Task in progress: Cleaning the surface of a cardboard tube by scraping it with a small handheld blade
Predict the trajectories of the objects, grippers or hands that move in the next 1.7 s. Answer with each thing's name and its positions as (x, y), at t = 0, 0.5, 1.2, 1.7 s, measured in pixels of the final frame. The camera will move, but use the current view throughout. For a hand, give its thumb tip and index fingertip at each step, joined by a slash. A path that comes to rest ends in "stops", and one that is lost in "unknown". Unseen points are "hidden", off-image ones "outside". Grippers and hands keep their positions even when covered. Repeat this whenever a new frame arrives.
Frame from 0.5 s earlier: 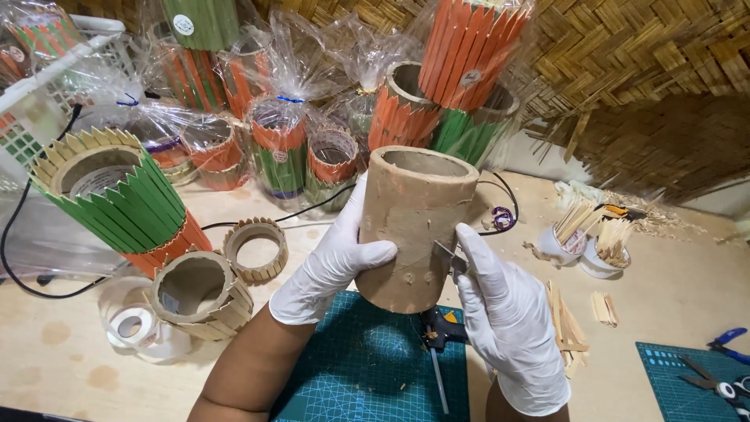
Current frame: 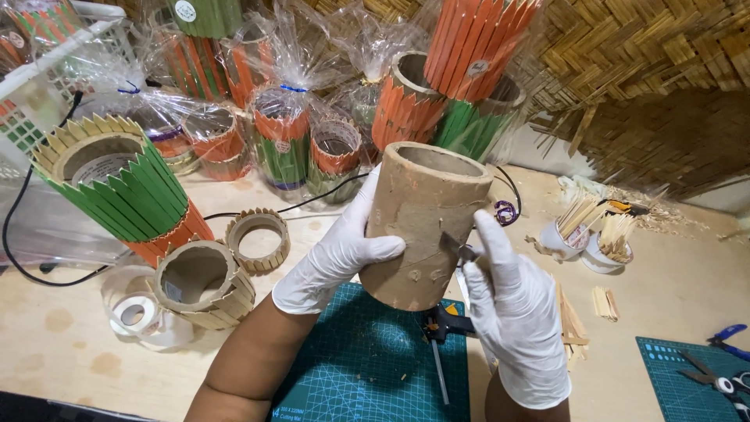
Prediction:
small metal blade: (463, 250) (460, 254) (461, 250) (488, 236)
left hand: (398, 243)/(405, 159) (403, 244)/(409, 160) (416, 253)/(401, 150) (406, 245)/(390, 144)
right hand: (473, 266)/(485, 218) (475, 270)/(481, 222) (473, 264)/(468, 227) (488, 258)/(491, 216)

